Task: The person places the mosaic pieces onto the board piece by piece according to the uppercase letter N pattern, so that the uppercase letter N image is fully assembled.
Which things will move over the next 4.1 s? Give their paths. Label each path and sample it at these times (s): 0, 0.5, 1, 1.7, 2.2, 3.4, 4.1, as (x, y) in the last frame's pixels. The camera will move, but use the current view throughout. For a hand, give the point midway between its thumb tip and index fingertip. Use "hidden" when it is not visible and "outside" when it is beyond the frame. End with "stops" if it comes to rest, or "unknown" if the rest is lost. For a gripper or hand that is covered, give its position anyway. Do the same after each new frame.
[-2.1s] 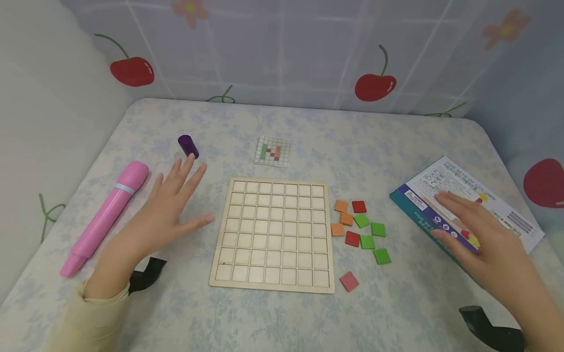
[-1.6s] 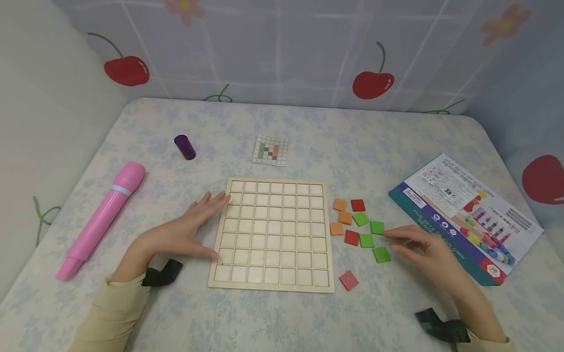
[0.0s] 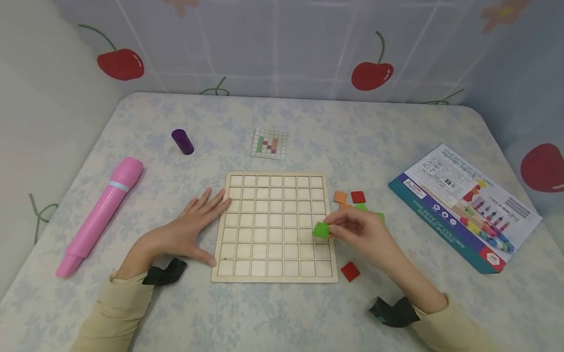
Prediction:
green square tile: (322, 231) (246, 240) (244, 246) stops
green square tile: (367, 232) (367, 232) (367, 232) (367, 232) (367, 232) (368, 233) (297, 216)
right hand: (330, 228) (254, 237) (248, 242) (249, 247) (276, 228) (370, 233) (305, 212)

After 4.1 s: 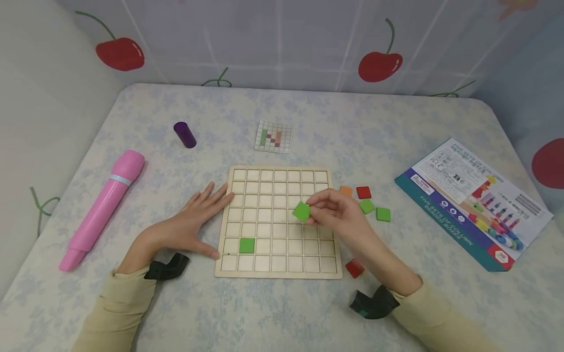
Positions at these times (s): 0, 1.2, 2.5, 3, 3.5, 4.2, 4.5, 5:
green square tile: (302, 212) (248, 230) stops
green square tile: (383, 214) (383, 214) (383, 214) (384, 219) (299, 197) (251, 211) (249, 216) (250, 216)
right hand: (311, 208) (252, 226) (385, 211) (388, 214) (307, 194) (255, 206) (255, 211) (283, 206)

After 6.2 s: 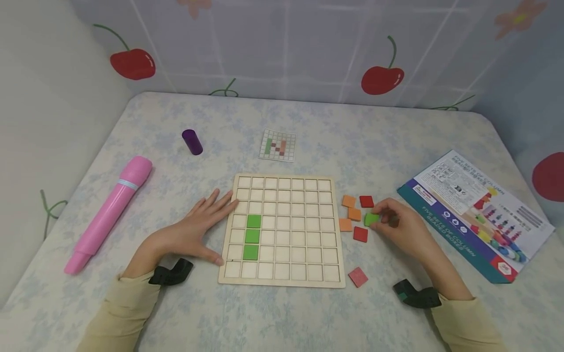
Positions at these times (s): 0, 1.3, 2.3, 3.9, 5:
green square tile: (372, 220) (255, 205) stops
red square tile: (360, 235) (360, 235) (360, 235) (300, 250) (299, 255)
right hand: (374, 220) (259, 200) (342, 207) (305, 247) (354, 273)

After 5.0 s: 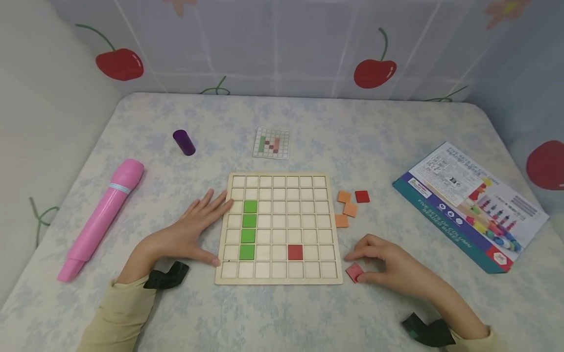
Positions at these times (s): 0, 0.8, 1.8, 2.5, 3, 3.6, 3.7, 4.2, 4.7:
red square tile: (354, 272) (312, 232) (279, 236) stops
red square tile: (362, 197) (362, 197) (362, 197) (361, 197) (363, 200) (311, 190) (294, 196) (266, 216) (263, 222)
right hand: (351, 269) (312, 227) (284, 232) (361, 193) (365, 199) (319, 189) (302, 194) (272, 211) (270, 217)

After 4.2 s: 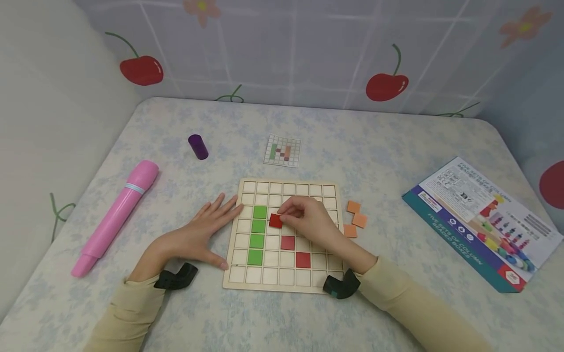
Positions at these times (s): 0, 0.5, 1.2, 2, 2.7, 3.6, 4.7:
orange square tile: (351, 231) (351, 231) (351, 231) (359, 232) (305, 236) (303, 243) (303, 243)
orange square tile: (360, 220) (360, 220) (360, 220) (360, 220) (360, 220) hidden (356, 206)
right hand: (282, 217) (280, 222) (356, 221) (361, 229) (312, 230) (329, 220) (362, 203)

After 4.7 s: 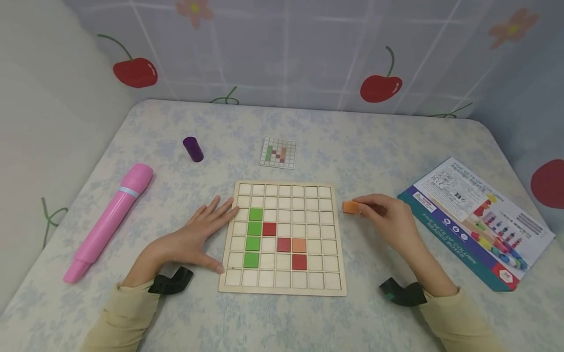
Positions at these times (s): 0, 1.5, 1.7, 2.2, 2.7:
orange square tile: (352, 207) (299, 229) stops
orange square tile: (346, 208) (346, 208) (346, 208) (349, 207) (330, 200)
right hand: (357, 204) (321, 212) (349, 199) (351, 206) (336, 196)

